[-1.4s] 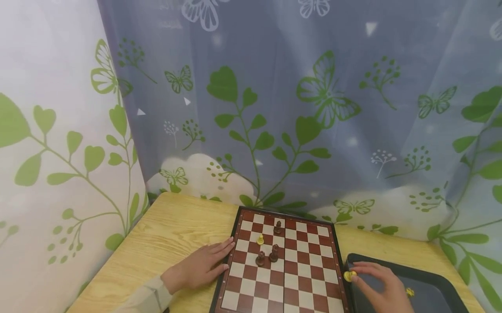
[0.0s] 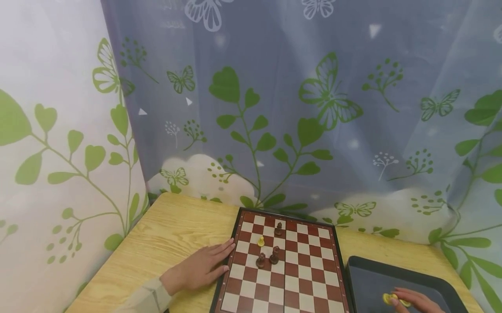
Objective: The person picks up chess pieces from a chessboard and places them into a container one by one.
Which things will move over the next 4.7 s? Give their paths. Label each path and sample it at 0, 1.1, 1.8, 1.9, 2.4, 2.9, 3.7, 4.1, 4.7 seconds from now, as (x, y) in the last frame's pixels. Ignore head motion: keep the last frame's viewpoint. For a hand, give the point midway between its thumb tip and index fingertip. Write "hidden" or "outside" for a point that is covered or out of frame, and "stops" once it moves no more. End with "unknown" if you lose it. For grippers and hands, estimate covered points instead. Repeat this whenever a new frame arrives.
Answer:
gold chess pawn: (389, 298) (400, 305) outside hidden hidden hidden hidden hidden hidden
right hand: (383, 282) (398, 290) unknown

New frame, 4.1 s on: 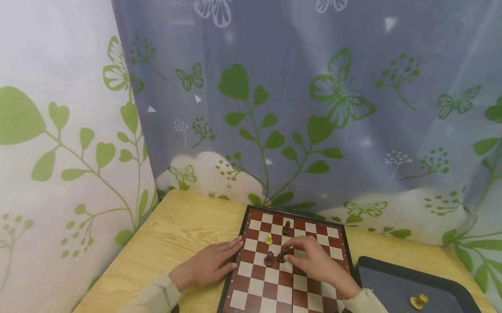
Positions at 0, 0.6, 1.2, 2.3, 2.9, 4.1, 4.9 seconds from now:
tall dark brown chess piece: (282, 255) (283, 255) (283, 254) (285, 247) (302, 251) (375, 286) (399, 303)
right hand: (281, 247) (280, 245) (280, 245) (284, 238) (300, 241) (372, 270) (396, 285)

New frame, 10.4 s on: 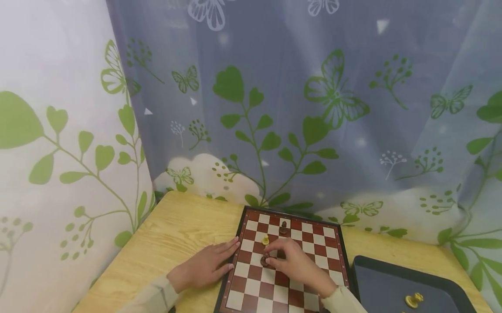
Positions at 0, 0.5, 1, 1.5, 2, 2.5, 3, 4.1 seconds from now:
dark brown chess piece: (265, 260) (266, 262) (280, 252) (306, 258) (325, 264) (350, 271) (373, 273) (392, 284)
right hand: (264, 250) (264, 253) (279, 245) (303, 248) (322, 252) (347, 258) (368, 261) (384, 271)

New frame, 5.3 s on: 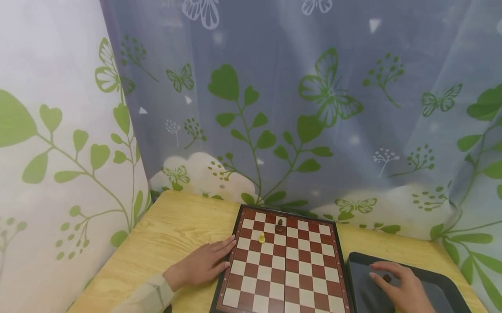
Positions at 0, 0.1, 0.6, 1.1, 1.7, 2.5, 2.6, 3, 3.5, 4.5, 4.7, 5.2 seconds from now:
dark brown pointed chess piece: (279, 226) (279, 226) (279, 226) (279, 226) (279, 226) (279, 226) (279, 226) (277, 224) (278, 224) (287, 229) (295, 232) (331, 251)
right hand: (362, 264) (356, 263) (329, 252) (311, 240) (290, 227) (279, 219) (278, 218) (276, 218) (275, 219) (285, 221) (294, 225) (328, 240)

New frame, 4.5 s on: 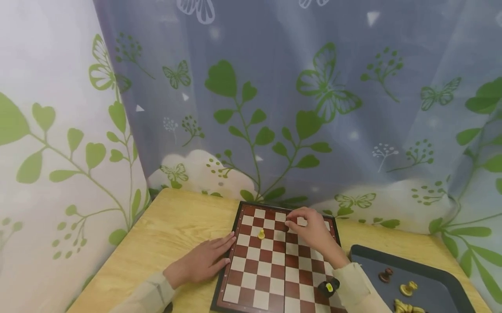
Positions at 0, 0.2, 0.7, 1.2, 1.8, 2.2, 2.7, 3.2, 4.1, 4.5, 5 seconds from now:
dark brown pointed chess piece: (286, 225) (294, 228) (330, 247) (360, 274) (371, 298) (375, 301) stops
right hand: (284, 218) (293, 221) (327, 236) (354, 264) (366, 282) (372, 285) (374, 280) (359, 272) (296, 234) (277, 221) (261, 228)

